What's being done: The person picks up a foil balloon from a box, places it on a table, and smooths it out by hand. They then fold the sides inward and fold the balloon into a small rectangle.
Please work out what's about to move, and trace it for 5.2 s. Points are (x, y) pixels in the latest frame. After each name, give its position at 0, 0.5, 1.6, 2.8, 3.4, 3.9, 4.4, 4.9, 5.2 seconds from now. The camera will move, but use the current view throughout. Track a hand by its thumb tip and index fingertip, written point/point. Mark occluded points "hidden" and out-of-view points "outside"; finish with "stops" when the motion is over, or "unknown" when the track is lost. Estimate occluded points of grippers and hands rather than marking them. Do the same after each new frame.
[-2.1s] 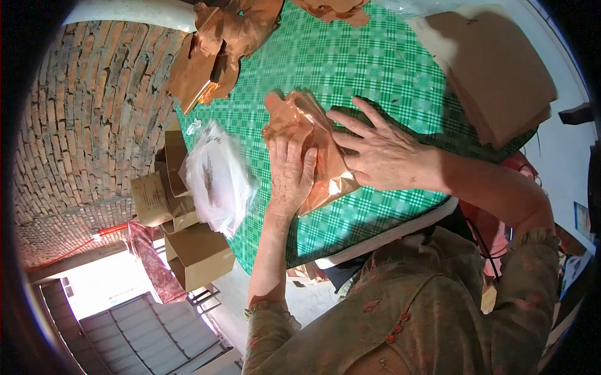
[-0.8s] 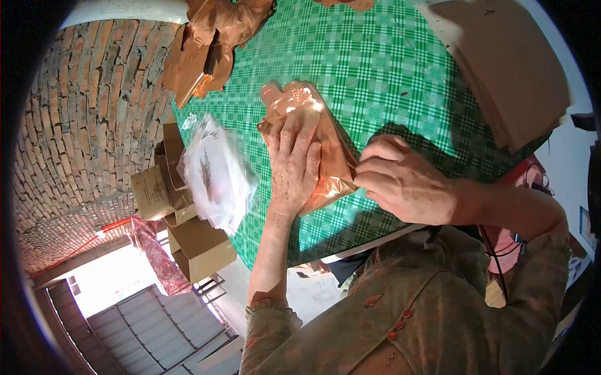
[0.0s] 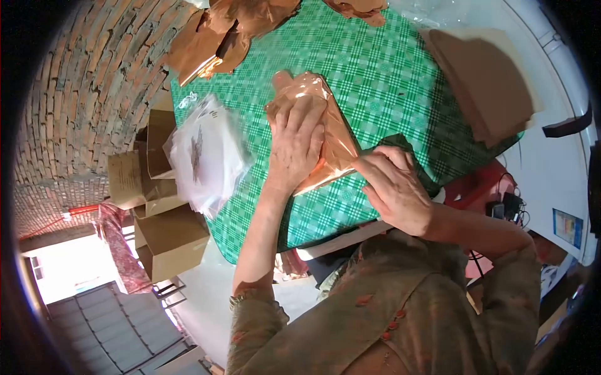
folded copper foil balloon: (315, 136) (310, 138) (305, 138) (298, 145) (299, 143) (300, 139) (306, 137) stops
left hand: (322, 127)/(322, 101) (319, 129)/(319, 102) (311, 129)/(300, 104) (292, 190)/(286, 190) (295, 187)/(285, 193) (284, 164)/(272, 167) (281, 116)/(268, 116) (293, 101)/(274, 105) (289, 111)/(281, 105)
right hand: (368, 189)/(356, 162) (349, 193)/(340, 151) (292, 116)/(294, 83) (291, 125)/(288, 90) (291, 137)/(278, 113) (291, 131)/(282, 100) (296, 115)/(292, 85) (299, 110)/(294, 82) (300, 108)/(296, 80)

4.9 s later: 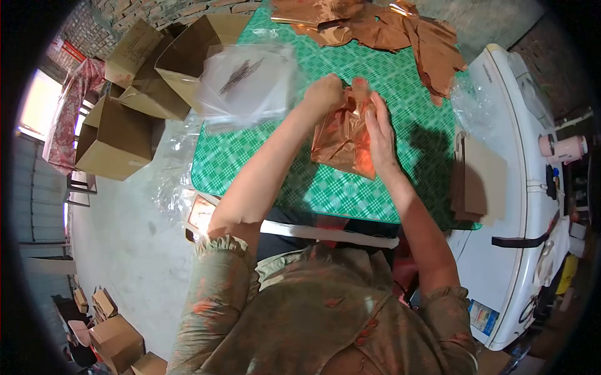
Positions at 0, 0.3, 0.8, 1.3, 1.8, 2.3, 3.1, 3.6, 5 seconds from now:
folded copper foil balloon: (347, 131) (346, 132) (347, 132) (346, 133) (347, 133) (351, 131) (354, 191) (353, 191) (358, 189)
left hand: (352, 102)/(333, 94) (341, 107)/(335, 98) (353, 104)/(334, 92) (354, 103)/(341, 94) (354, 119)/(334, 110) (350, 115)/(343, 112) (321, 216)/(343, 197) (317, 157)/(335, 139) (327, 160)/(348, 141)
right hand: (366, 111)/(372, 93) (370, 110)/(374, 92) (372, 110)/(378, 92) (372, 111)/(378, 94) (368, 111)/(376, 95) (379, 106)/(382, 92) (388, 204)/(380, 188) (394, 204)/(386, 185) (385, 163)/(395, 146)

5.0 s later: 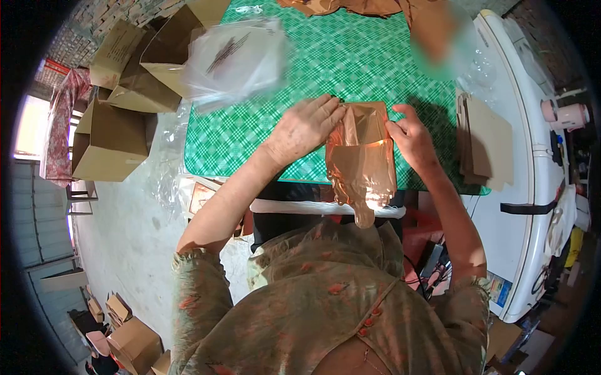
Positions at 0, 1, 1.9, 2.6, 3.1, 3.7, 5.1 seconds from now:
left hand: (325, 126)/(346, 105) (334, 112)/(340, 91) (315, 113)/(319, 104) (320, 106)/(318, 103) (328, 106)/(317, 106) (335, 106)/(335, 89) unknown
right hand: (387, 127)/(396, 108) (380, 115)/(390, 97) (382, 117)/(388, 97) (383, 117)/(387, 98) (382, 116)/(387, 99) (382, 116)/(386, 101) (375, 127)/(377, 97)

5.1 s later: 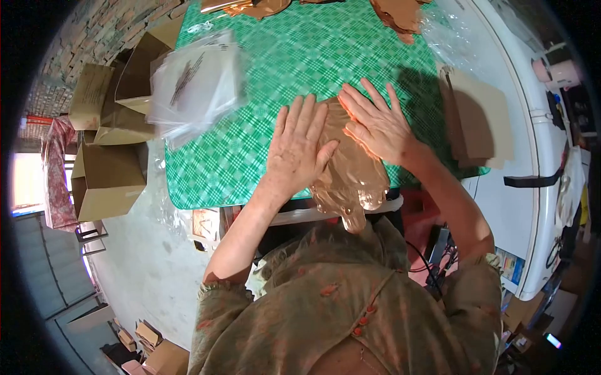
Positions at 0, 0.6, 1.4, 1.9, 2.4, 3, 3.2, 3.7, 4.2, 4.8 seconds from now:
folded copper foil balloon: (346, 157) (338, 187) (330, 124) (334, 121) (340, 122) (344, 119) (344, 120) (345, 118) stops
right hand: (350, 126)/(345, 93) (377, 201)/(364, 166) (368, 124)/(354, 131) (354, 105)/(343, 104) (381, 96)/(379, 88) (388, 145)/(381, 123) (385, 145)/(379, 122) (376, 150)/(369, 124) (373, 149)/(366, 123) (371, 151)/(364, 132)

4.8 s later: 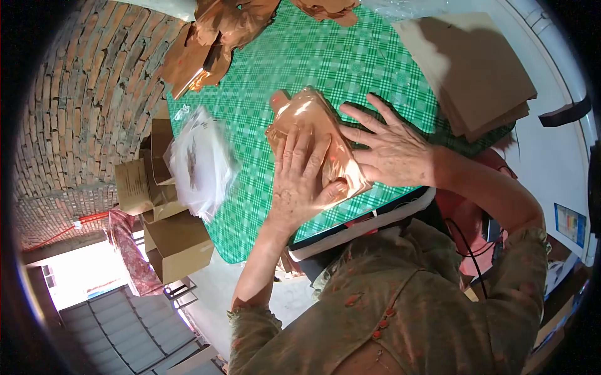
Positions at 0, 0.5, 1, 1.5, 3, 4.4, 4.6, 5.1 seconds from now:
right hand: (357, 170)/(345, 151) (361, 169)/(356, 153) (375, 184)/(355, 152) (368, 190)/(356, 162) (323, 118)/(339, 116) (376, 171)/(359, 158) (371, 177)/(358, 162) (368, 178)/(354, 162)

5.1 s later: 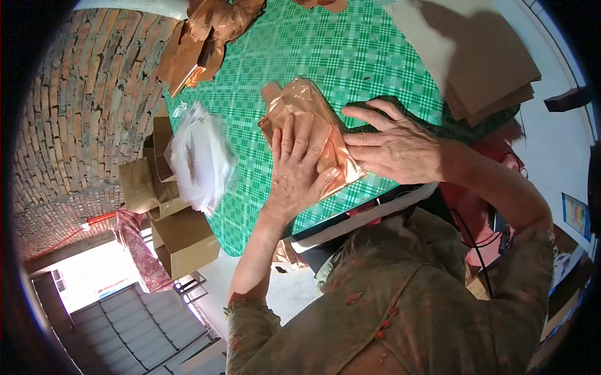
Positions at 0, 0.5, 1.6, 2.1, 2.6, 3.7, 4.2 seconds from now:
left hand: (339, 168)/(327, 123) (330, 152)/(326, 123) (330, 144)/(331, 111) (332, 142)/(332, 109) (330, 140)/(331, 107) (326, 143)/(320, 108) (316, 169)/(313, 139)
right hand: (365, 166)/(349, 150) (364, 166)/(346, 149) (367, 167)/(349, 150) (367, 166)/(349, 143) (367, 181)/(350, 155) (366, 180)/(358, 164) (364, 179)/(357, 165)

